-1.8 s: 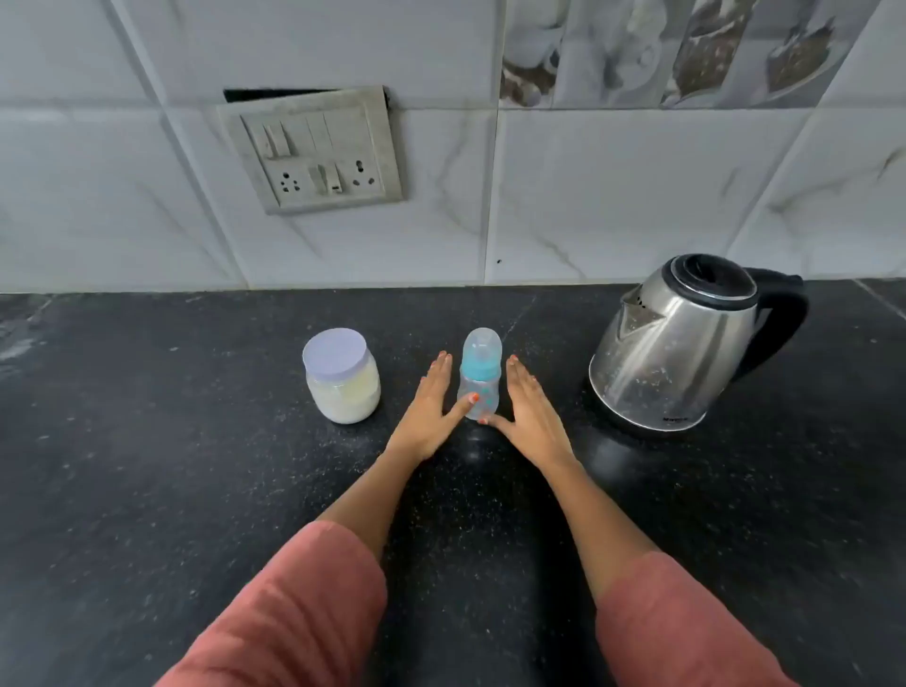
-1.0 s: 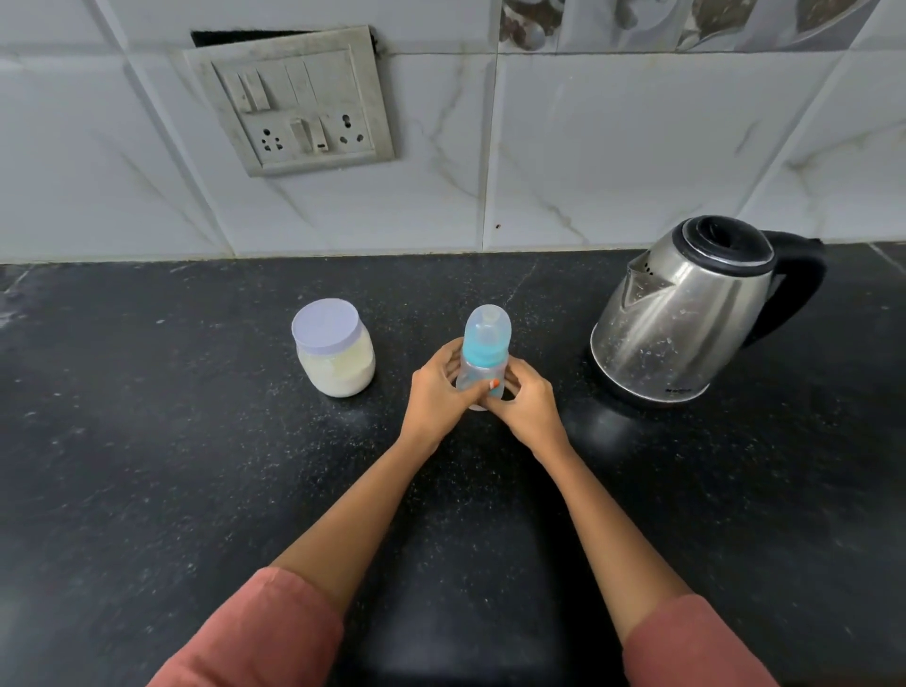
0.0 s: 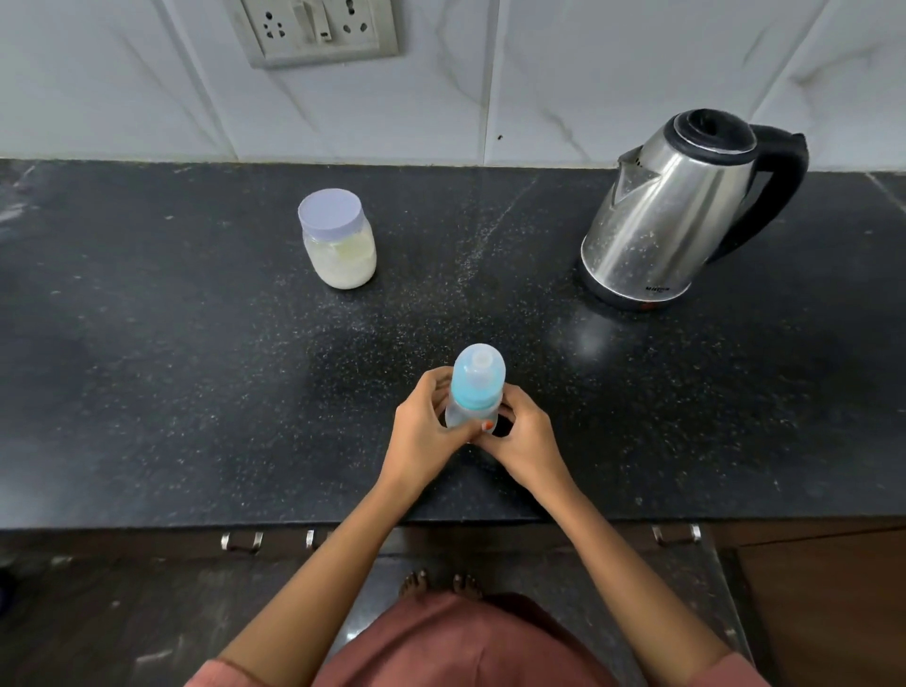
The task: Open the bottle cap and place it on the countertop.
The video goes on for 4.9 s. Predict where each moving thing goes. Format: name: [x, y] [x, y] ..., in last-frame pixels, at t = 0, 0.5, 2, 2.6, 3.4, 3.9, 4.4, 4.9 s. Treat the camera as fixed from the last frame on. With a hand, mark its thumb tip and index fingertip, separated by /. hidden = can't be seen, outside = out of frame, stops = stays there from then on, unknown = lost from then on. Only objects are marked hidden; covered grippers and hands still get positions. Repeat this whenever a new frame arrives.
blue and clear bottle cap: [478, 377] [477, 382] [473, 395] [468, 389] [471, 390] [470, 386] stops
left hand: [491, 424]/[460, 370] [487, 431]/[461, 372] [488, 431]/[475, 394] [490, 429]/[478, 386] [490, 430]/[473, 379] stops
right hand: [464, 431]/[480, 386] [480, 448]/[493, 361] [484, 410]/[449, 394] [479, 407]/[451, 369] [494, 387]/[447, 385] [473, 394]/[443, 360] [454, 389]/[454, 347] [450, 393]/[453, 333]

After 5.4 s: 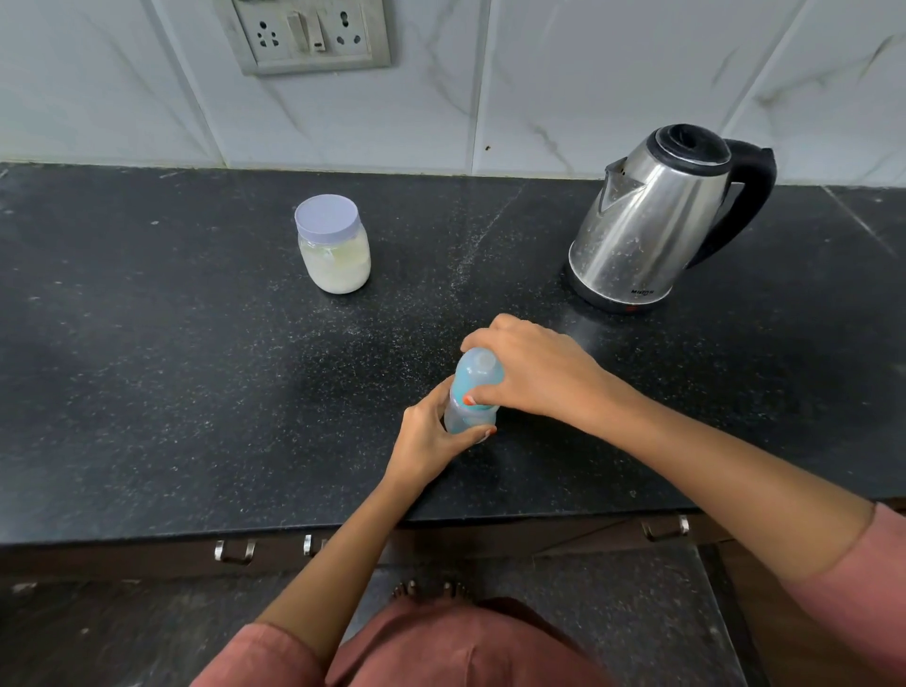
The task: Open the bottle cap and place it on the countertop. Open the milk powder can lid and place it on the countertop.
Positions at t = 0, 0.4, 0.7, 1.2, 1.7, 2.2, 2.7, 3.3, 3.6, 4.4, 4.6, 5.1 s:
blue and clear bottle cap: [478, 377] [519, 339] [579, 363] [572, 385] [567, 380] stops
milk powder jar: [335, 255] [335, 255] [335, 255] [335, 255] [335, 255] [335, 255] [333, 253] [327, 265] [320, 310] [310, 392] [311, 391] [305, 397]
lavender jar lid: [326, 217] [326, 217] [326, 217] [326, 217] [326, 217] [326, 217] [323, 214] [318, 221] [307, 262] [297, 354] [297, 354] [277, 352]
left hand: [490, 431]/[473, 380] [491, 431]/[473, 375] [491, 432]/[474, 377] [490, 431]/[472, 377] [490, 436]/[464, 370] [384, 367]/[362, 324] [341, 279]/[305, 229] [340, 285]/[307, 225] [336, 339]/[303, 264] [332, 426]/[295, 344] [342, 437]/[298, 350] [353, 415]/[307, 350]
right hand: [463, 389]/[457, 338] [516, 357]/[501, 309] [573, 372]/[576, 336] [564, 398]/[570, 360] [538, 366]/[549, 324] [438, 315]/[433, 294] [338, 268]/[353, 215] [332, 276]/[346, 217] [323, 325]/[341, 253] [308, 423]/[332, 337] [298, 412]/[335, 325] [284, 389]/[275, 323]

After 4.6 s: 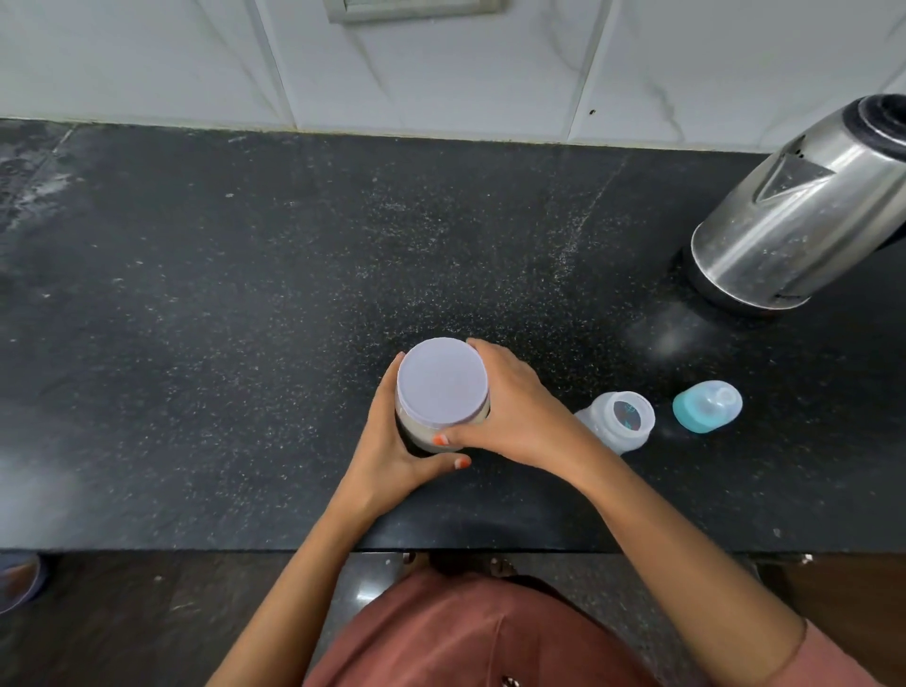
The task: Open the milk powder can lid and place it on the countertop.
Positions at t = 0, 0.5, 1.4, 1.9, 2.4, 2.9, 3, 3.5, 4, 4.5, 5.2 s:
milk powder jar: [442, 414] [431, 417] [432, 424] [430, 427] [431, 430] [433, 431] [430, 429] [433, 428] [440, 424] [442, 397] [440, 394]
lavender jar lid: [442, 380] [425, 380] [432, 389] [430, 393] [430, 391] [430, 391] [429, 387] [430, 385] [437, 386] [445, 289] [452, 307]
left hand: [473, 464]/[412, 358] [480, 437]/[423, 359] [477, 445]/[435, 361] [479, 448]/[435, 366] [479, 449]/[435, 363] stops
right hand: [430, 438]/[458, 333] [413, 410]/[397, 333] [437, 437]/[378, 374] [422, 426]/[381, 379] [428, 428]/[383, 371] [444, 429]/[385, 370] [422, 439]/[380, 354] [422, 436]/[380, 353] [459, 410]/[388, 380] [439, 312]/[419, 254] [449, 323]/[439, 272]

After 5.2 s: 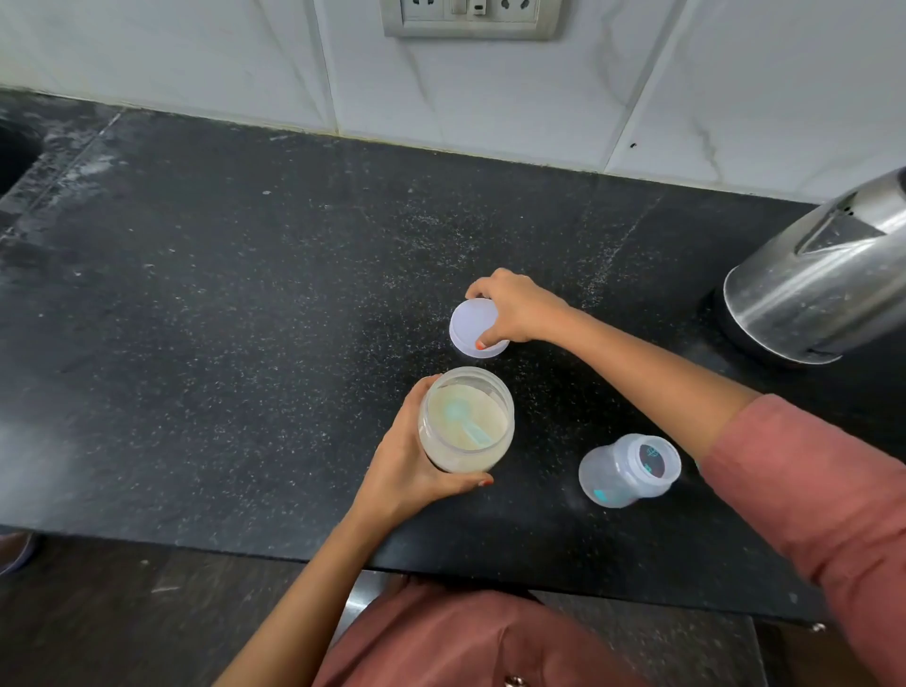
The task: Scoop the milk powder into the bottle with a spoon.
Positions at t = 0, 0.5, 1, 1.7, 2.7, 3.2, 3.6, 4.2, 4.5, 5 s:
light blue scoop spoon: [466, 421] [466, 421] [456, 413] [476, 395] [464, 432] [458, 436] [458, 432] [466, 432] [461, 427] [468, 419]
right hand: [474, 344]/[468, 291] [472, 409]/[471, 411] [469, 404]/[461, 389] [501, 371]/[501, 381] [478, 416]/[469, 414] [467, 426]/[455, 422] [462, 418]/[453, 416] [471, 413]/[462, 415] [467, 404]/[458, 407] [487, 396]/[478, 394]

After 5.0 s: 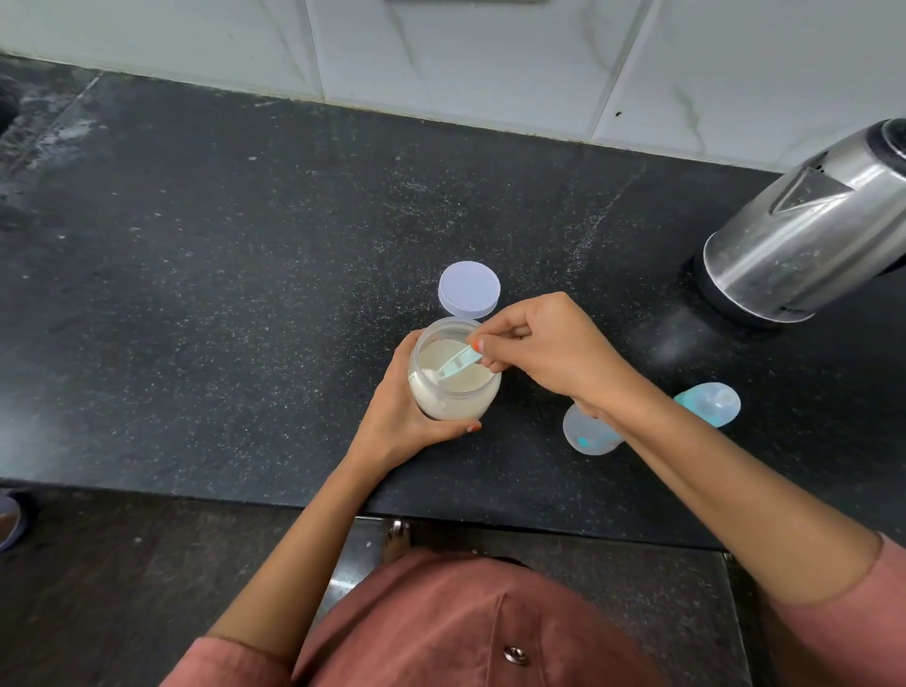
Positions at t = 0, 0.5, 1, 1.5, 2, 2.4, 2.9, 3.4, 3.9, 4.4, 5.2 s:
clear baby bottle: [593, 431] [593, 431] [593, 431] [593, 431] [593, 431] [606, 415] [557, 438] [442, 431] [427, 390] [433, 387] [435, 383]
milk powder jar: [454, 373] [455, 373] [453, 374] [475, 385] stops
light blue scoop spoon: [456, 363] [483, 342] [488, 344] [501, 338] [508, 341] [512, 338] [514, 329] [508, 331] [502, 310] [487, 326] [484, 322]
left hand: [485, 425]/[447, 329] [486, 422]/[457, 326] [476, 432]/[425, 326] [475, 421]/[444, 369] [630, 465]/[591, 374] [635, 444]/[614, 380] [600, 471]/[571, 397] [498, 456]/[455, 379] [468, 403]/[440, 346] [476, 387]/[463, 348] [477, 384]/[463, 342]
right hand: [474, 341]/[466, 339] [521, 328]/[513, 323] [527, 331]/[517, 323] [541, 321]/[534, 316] [548, 324]/[538, 316] [553, 323]/[543, 314] [559, 315]/[550, 309] [553, 322]/[546, 316] [560, 306]/[552, 297] [538, 333]/[534, 313] [544, 344]/[543, 345]

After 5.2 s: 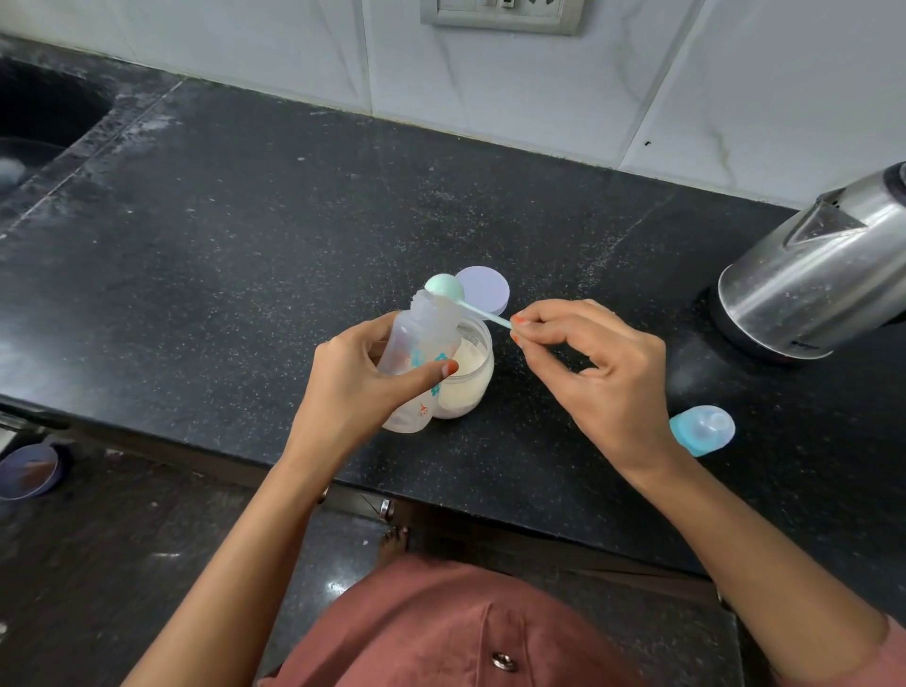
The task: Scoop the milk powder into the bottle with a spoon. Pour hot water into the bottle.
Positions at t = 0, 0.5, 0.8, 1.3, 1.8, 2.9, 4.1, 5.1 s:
clear baby bottle: [420, 358] [422, 358] [421, 359] [421, 357] [418, 359] [403, 378] [582, 352] [782, 265]
light blue scoop spoon: [469, 305] [467, 309] [464, 309] [475, 298] [471, 318] [460, 328] [430, 357] [430, 357]
left hand: [459, 363]/[449, 322] [459, 363]/[449, 322] [460, 363]/[448, 318] [461, 366]/[446, 320] [458, 370]/[443, 321] [442, 410]/[418, 341] [611, 389]/[600, 315] [816, 287]/[774, 232]
right hand: [521, 330]/[521, 332] [520, 333]/[520, 337] [519, 336]/[517, 337] [525, 333]/[524, 325] [522, 344]/[521, 340] [484, 319]/[477, 315] [640, 320]/[637, 302] outside

